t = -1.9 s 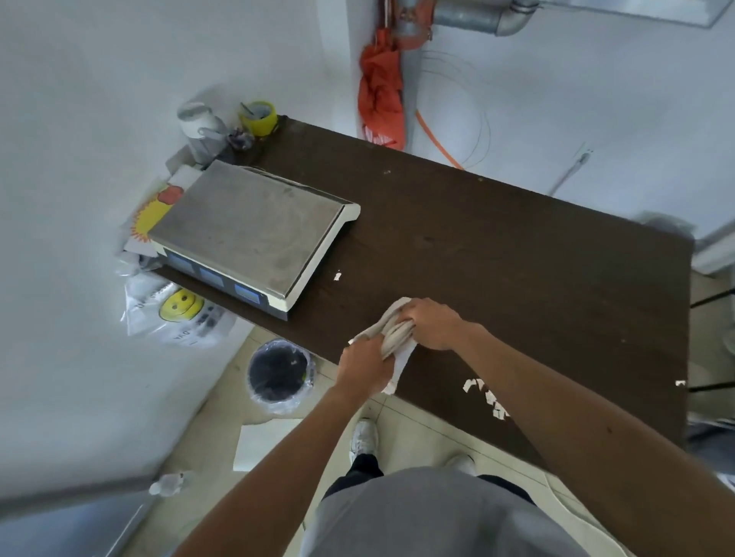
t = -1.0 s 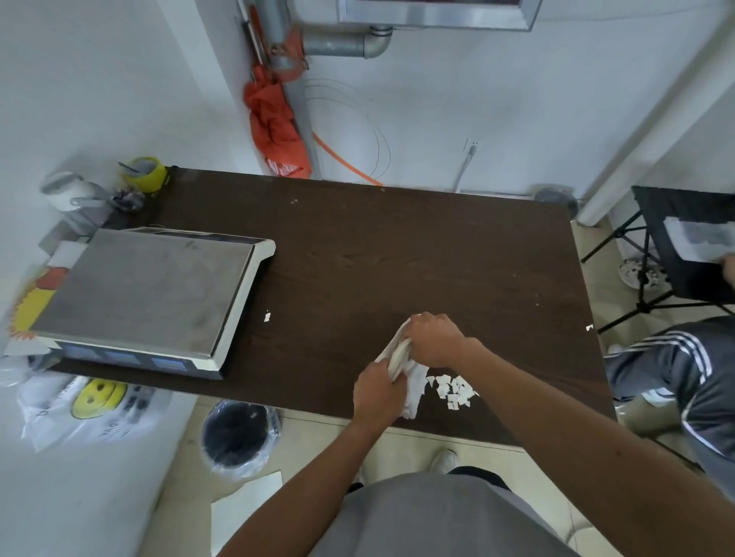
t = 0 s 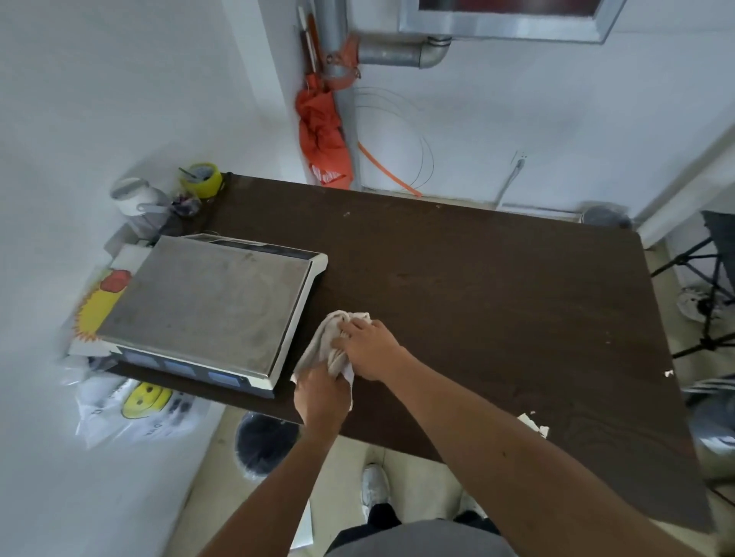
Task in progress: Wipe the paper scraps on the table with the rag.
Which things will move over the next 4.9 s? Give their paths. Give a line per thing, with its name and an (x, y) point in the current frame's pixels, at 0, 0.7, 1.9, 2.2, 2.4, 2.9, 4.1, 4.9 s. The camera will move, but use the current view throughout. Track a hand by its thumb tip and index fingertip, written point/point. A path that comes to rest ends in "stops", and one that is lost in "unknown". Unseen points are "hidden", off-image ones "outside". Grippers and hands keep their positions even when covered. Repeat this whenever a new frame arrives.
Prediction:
white rag: (328, 349) (478, 339) (544, 393) (613, 412) (636, 449) (549, 414) (453, 351) (455, 345)
left hand: (336, 368)/(333, 370) (478, 362)/(479, 357) (534, 383)/(561, 385) (586, 394)/(618, 397) (618, 426)/(651, 432) (552, 396)/(571, 396) (442, 357)/(444, 340) (377, 344)/(346, 321)
right hand: (350, 356)/(334, 339) (507, 362)/(495, 340) (557, 437)/(575, 425) (631, 457)/(646, 441) (634, 487)/(664, 482) (556, 433)/(576, 435) (484, 359)/(471, 338) (395, 361)/(389, 318)

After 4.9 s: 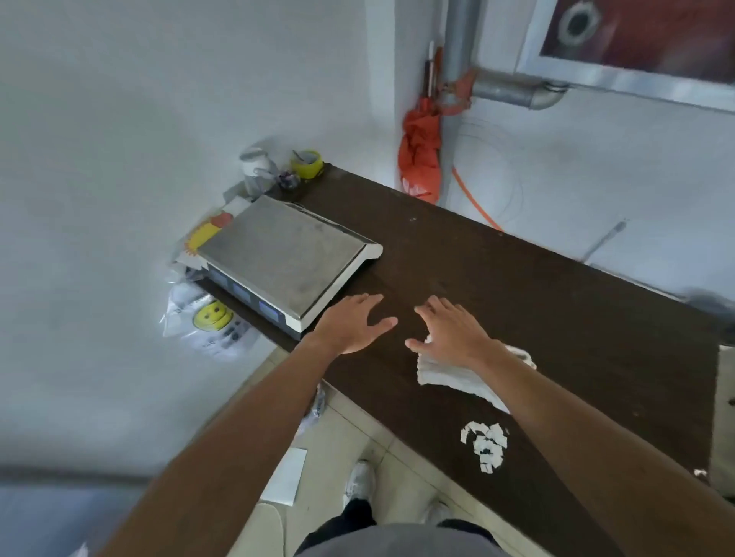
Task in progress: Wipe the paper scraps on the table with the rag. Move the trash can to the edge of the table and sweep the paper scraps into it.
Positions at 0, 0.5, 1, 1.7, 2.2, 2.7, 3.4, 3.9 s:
round trash can with plastic liner: (314, 408) (314, 408) (314, 408) (314, 408) (301, 394) (292, 397) (288, 415) (332, 456)
left hand: (395, 319)/(379, 296) (262, 353)/(255, 352) (208, 403)/(218, 401) (256, 427)/(263, 424) (269, 425)/(272, 419) (261, 420)/(254, 418) (243, 441)/(244, 445) (284, 504)/(289, 499)
right hand: (406, 340)/(416, 307) (310, 369)/(311, 347) (250, 405)/(260, 397) (302, 414)/(305, 418) (309, 416)/(313, 421) (301, 409)/(302, 408) (312, 422)/(312, 423) (370, 470)/(380, 472)

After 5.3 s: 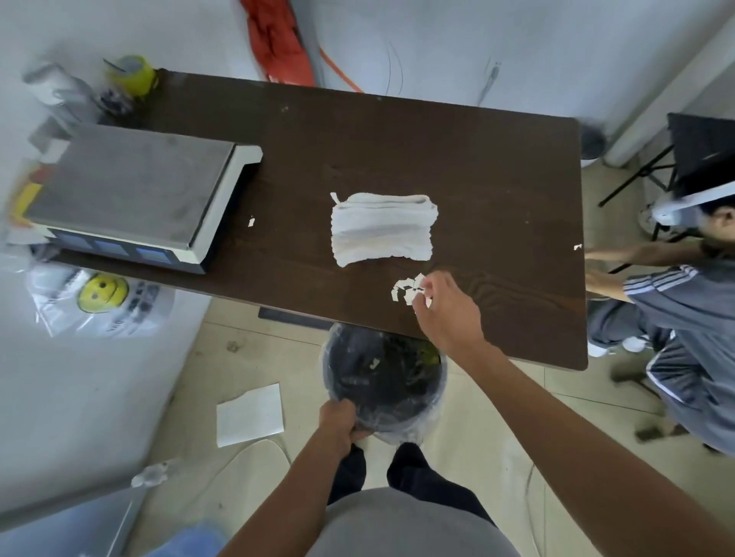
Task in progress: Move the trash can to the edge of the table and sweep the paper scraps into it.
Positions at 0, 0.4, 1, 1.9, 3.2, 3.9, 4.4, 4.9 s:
white rag: (384, 229) (370, 230) (376, 223) (416, 247) (388, 261) (387, 279) (412, 231) (426, 222)
round trash can with plastic liner: (385, 376) (380, 379) (378, 381) (373, 374) (366, 368) stops
left hand: (353, 415)/(353, 406) (348, 412)/(351, 402) (341, 409)/(344, 401) (333, 401)/(338, 394) (323, 395)/(330, 388) stops
right hand: (421, 294)/(423, 291) (388, 256)/(374, 199) (390, 241)/(388, 206) (425, 259)/(434, 251) (395, 279)/(406, 257) (394, 290)/(403, 276) (428, 236)/(433, 228) (437, 241)/(443, 225)

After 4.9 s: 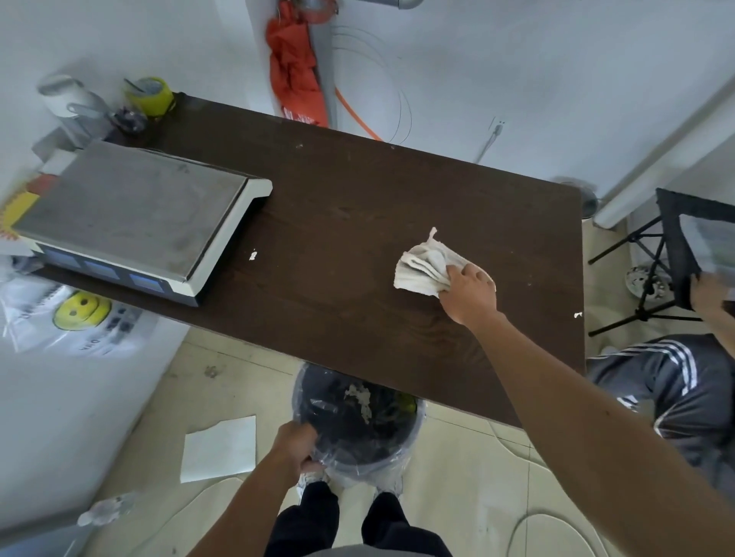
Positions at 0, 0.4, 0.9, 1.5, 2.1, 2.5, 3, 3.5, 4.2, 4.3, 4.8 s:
white rag: (430, 268) (381, 338) (391, 320) (333, 386) (345, 363) (370, 353) (416, 360) (415, 355) (408, 335) (411, 344) (429, 342)
round trash can with plastic liner: (358, 415) (358, 410) (351, 413) (343, 426) (352, 422) (363, 421) (368, 422) (388, 427) stops
left hand: (310, 442)/(319, 434) (312, 441)/(318, 432) (302, 446)/(309, 435) (299, 453)/(307, 441) (304, 454)/(312, 441) (314, 452)/(321, 443) (322, 447)/(329, 439) (341, 445)/(349, 441) (336, 445)/(344, 438) (338, 446)/(345, 439) (342, 449)/(350, 441)
right hand: (442, 293)/(449, 277) (396, 356)/(402, 339) (403, 337)/(415, 326) (354, 408)/(365, 393) (362, 380)/(372, 359) (386, 367)/(398, 367) (424, 362)/(431, 368) (424, 367)/(439, 371) (425, 354)/(435, 333) (424, 362)/(436, 338) (438, 359)/(446, 345)

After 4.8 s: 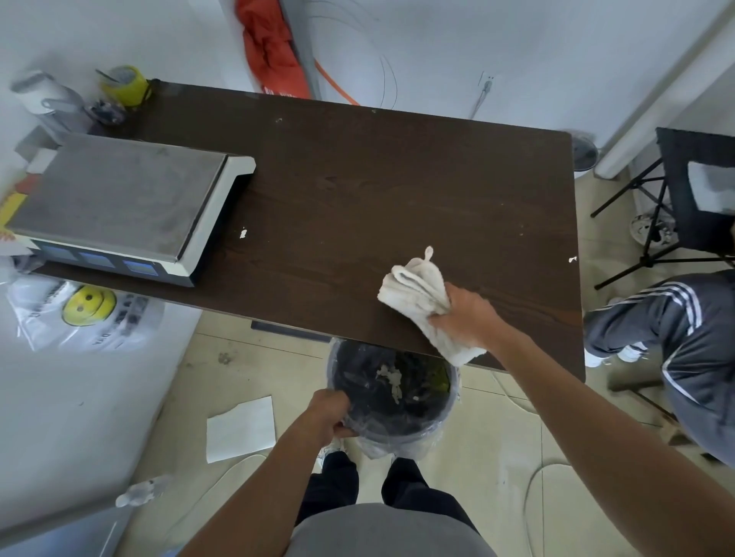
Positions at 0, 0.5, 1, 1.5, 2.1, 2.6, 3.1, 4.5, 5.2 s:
white rag: (420, 300) (406, 310) (501, 295) (358, 302) (318, 315) (285, 209) (268, 222) (287, 322) (299, 281)
round trash can with plastic liner: (393, 387) (398, 387) (396, 382) (386, 385) (344, 376) (299, 356) (271, 345) (273, 359) (289, 360)
left hand: (346, 409)/(353, 402) (353, 403)/(362, 399) (352, 400)/(361, 399) (342, 405)/(349, 399) (304, 398)/(311, 394) (255, 394)/(268, 384) (235, 382)/(243, 370) (246, 382)/(253, 372) (258, 405)/(263, 393)
right hand: (430, 314)/(438, 301) (424, 341)/(428, 315) (493, 317)/(518, 302) (371, 317)/(378, 292) (327, 332)/(326, 306) (290, 225)/(294, 201) (274, 236)/(256, 216) (300, 329)/(274, 308) (317, 300)/(301, 266)

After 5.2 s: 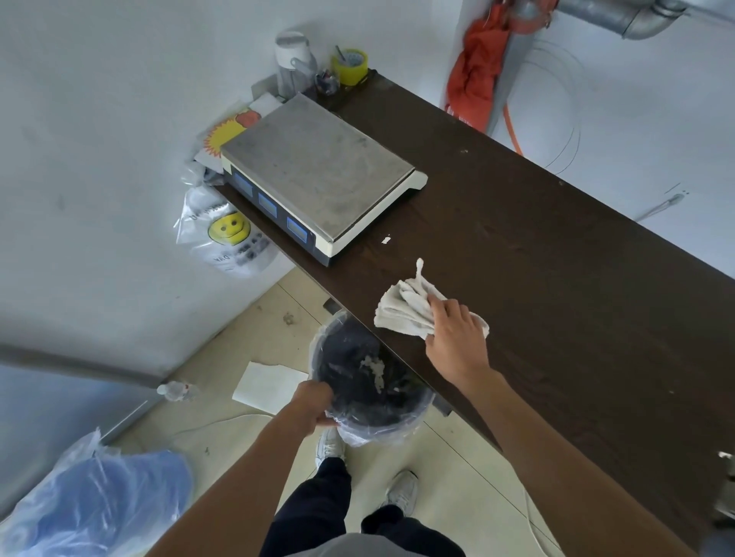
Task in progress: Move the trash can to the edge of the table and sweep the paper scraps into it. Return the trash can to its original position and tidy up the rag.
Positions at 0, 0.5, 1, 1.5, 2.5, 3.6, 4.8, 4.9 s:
white rag: (415, 309) (411, 318) (412, 330) stops
round trash can with plastic liner: (371, 376) (366, 383) (330, 396) (268, 402) (267, 361) (275, 358) (250, 362) (250, 362)
left hand: (327, 401)/(334, 391) (323, 416)/(330, 404) (290, 443)/(299, 434) (239, 456)/(246, 445) (243, 377)/(233, 385) (253, 365)/(239, 371) (239, 182)/(245, 188) (276, 184)/(282, 189)
right hand: (432, 342)/(433, 303) (408, 344)/(415, 294) (350, 347)/(339, 310) (311, 365)/(299, 338) (300, 348)/(301, 350) (296, 336)/(311, 337) (285, 173)/(288, 188) (319, 179)/(318, 196)

